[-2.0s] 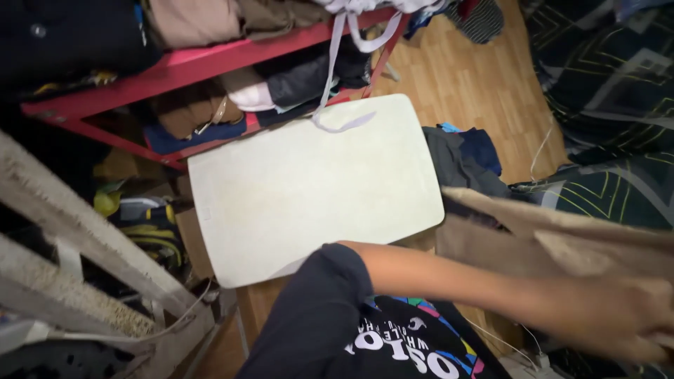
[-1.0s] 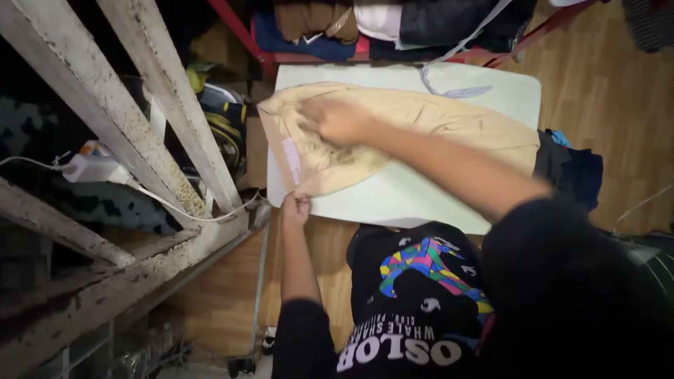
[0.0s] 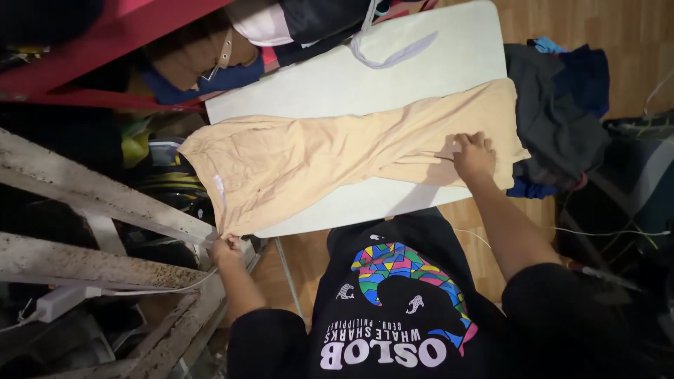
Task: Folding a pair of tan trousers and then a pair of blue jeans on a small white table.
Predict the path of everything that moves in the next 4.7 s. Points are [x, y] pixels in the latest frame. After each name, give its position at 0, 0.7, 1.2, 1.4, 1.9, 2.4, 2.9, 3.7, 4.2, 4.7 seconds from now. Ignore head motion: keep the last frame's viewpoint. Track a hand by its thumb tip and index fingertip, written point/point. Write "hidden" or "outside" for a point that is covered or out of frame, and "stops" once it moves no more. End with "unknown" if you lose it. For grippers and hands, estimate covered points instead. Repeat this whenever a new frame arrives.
tan trousers: [358, 149] [350, 155] [354, 175] [358, 178] [366, 181] [374, 173] [363, 175] [373, 154] [361, 101] [360, 112]
left hand: [222, 229]/[226, 227] [227, 226]/[225, 228] [214, 238]/[211, 237] [215, 233]/[216, 234] [227, 188]/[215, 185] [209, 190]/[210, 193] [224, 188]/[203, 190] [283, 124]/[282, 118] [303, 121]/[291, 96] [236, 185]/[227, 212]
right hand: [458, 155]/[461, 141] [468, 118]/[464, 108] [473, 215]/[471, 203] [466, 223]/[469, 218] [530, 127]/[543, 128] [603, 159]/[584, 168] [561, 148]/[583, 138] [519, 119]/[526, 114] [536, 102]/[563, 81] [521, 116]/[508, 120]

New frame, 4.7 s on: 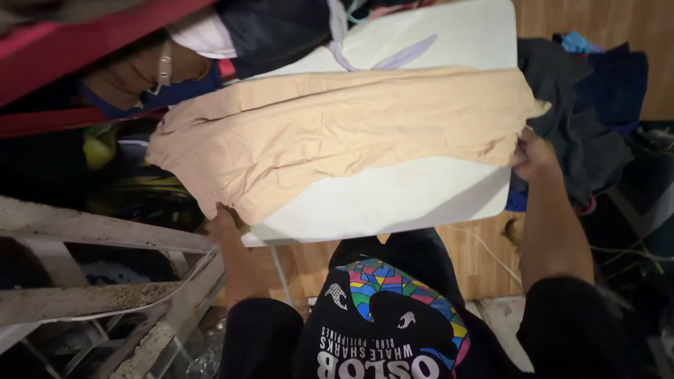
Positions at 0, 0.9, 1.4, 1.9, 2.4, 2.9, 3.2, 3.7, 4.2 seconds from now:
tan trousers: [342, 126] [347, 152] [351, 148] [351, 149] [344, 157] [349, 151] [362, 155] [367, 146] [351, 148]
left hand: [218, 205]/[211, 230] [202, 215]/[187, 217] [378, 193]/[377, 167] [507, 128]/[524, 111] [505, 151]/[513, 143] [530, 144]/[540, 142] [546, 131]/[543, 133] [559, 126]/[560, 127] [517, 114]/[521, 115]
right hand: [531, 128]/[515, 131] [544, 147]/[560, 144] [549, 141]/[555, 147] [520, 144]/[510, 149] [508, 148]/[516, 138] [544, 144]/[545, 139] [556, 142]/[561, 139] [555, 137]/[565, 134] [553, 148]/[555, 142]

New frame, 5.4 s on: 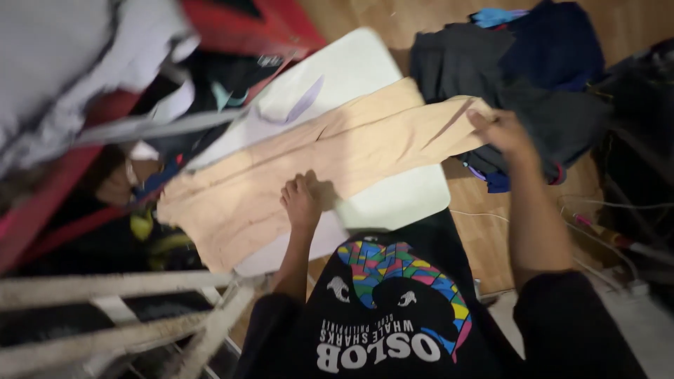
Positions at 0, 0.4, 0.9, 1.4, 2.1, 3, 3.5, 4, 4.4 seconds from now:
tan trousers: [321, 158] [316, 164] [315, 167] [317, 173] [301, 172] [314, 163] [314, 162] [311, 162] [308, 175]
left hand: [316, 191]/[304, 175] [299, 172]/[296, 169] [320, 212]/[309, 203] [288, 226]/[284, 222] [286, 231]/[270, 222] [369, 146]/[358, 122] [381, 136]/[378, 111] [374, 144]/[374, 119] [346, 166]/[346, 149]
right hand: [476, 113]/[478, 117] [491, 121]/[484, 118] [491, 125]/[485, 113] [496, 121]/[488, 107] [484, 126]/[493, 109] [461, 122]/[444, 130] [472, 110]/[474, 107] [453, 104]/[449, 95] [459, 120]/[461, 112]

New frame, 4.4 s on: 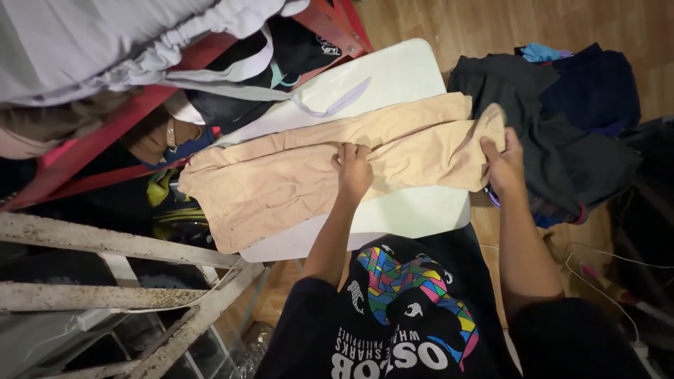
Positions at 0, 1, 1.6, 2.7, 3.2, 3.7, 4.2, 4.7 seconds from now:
left hand: [365, 166]/[368, 149] [337, 219]/[344, 212] [367, 185]/[379, 181] [336, 151]/[328, 137] [318, 148]/[317, 136] [320, 174]/[322, 160] [330, 170]/[329, 159] [328, 166]/[327, 156]
right hand: [483, 138]/[486, 131] [453, 244]/[448, 233] [488, 151]/[484, 148] [481, 131]/[481, 129] [484, 147]/[479, 141] [477, 135]/[471, 134] [502, 151]/[489, 139] [493, 124]/[489, 126]

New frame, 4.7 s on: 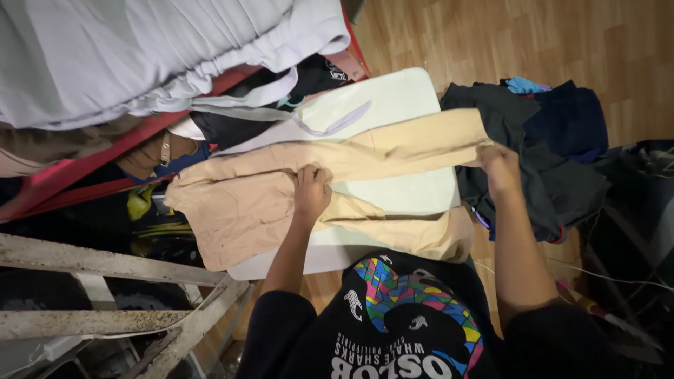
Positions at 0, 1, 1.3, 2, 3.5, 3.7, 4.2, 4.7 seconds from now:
tan trousers: [332, 184] [339, 180] [337, 179] [321, 194] [310, 198] [305, 192] [310, 226] [311, 212]
left hand: [325, 186]/[325, 176] [331, 182]/[328, 171] [331, 188]/[324, 170] [281, 244]/[262, 239] [222, 241]/[199, 250] [215, 239]/[195, 249] [196, 258]/[190, 257] [185, 265]/[174, 272]
right hand: [480, 150]/[476, 152] [503, 147]/[503, 150] [503, 152]/[492, 157] [456, 230]/[458, 229] [499, 168]/[482, 172] [495, 151]/[467, 143] [523, 178]/[541, 155] [492, 200]/[500, 195]

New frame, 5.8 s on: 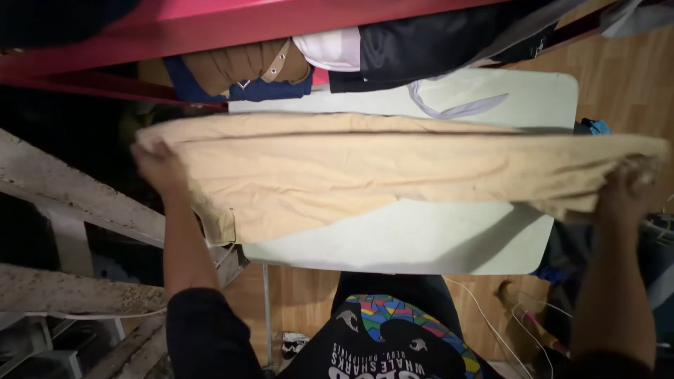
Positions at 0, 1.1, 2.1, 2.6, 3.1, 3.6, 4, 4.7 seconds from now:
tan trousers: [369, 163] [385, 157] [394, 160] [427, 160] [430, 161] [410, 164] [394, 167] [340, 167]
left hand: [157, 135]/[135, 133] [273, 159]/[248, 138] [324, 162]/[305, 146] [520, 182]/[532, 160] [514, 189]/[529, 187] [494, 200]/[512, 180] [468, 152]/[470, 143] [406, 156]/[395, 139]
right hand: [619, 167]/[620, 163] [454, 146]/[475, 116] [605, 163]/[567, 154] [596, 166]/[594, 163] [614, 171]/[596, 161] [588, 180]/[578, 173] [566, 176]/[566, 172] [397, 199]/[395, 176]

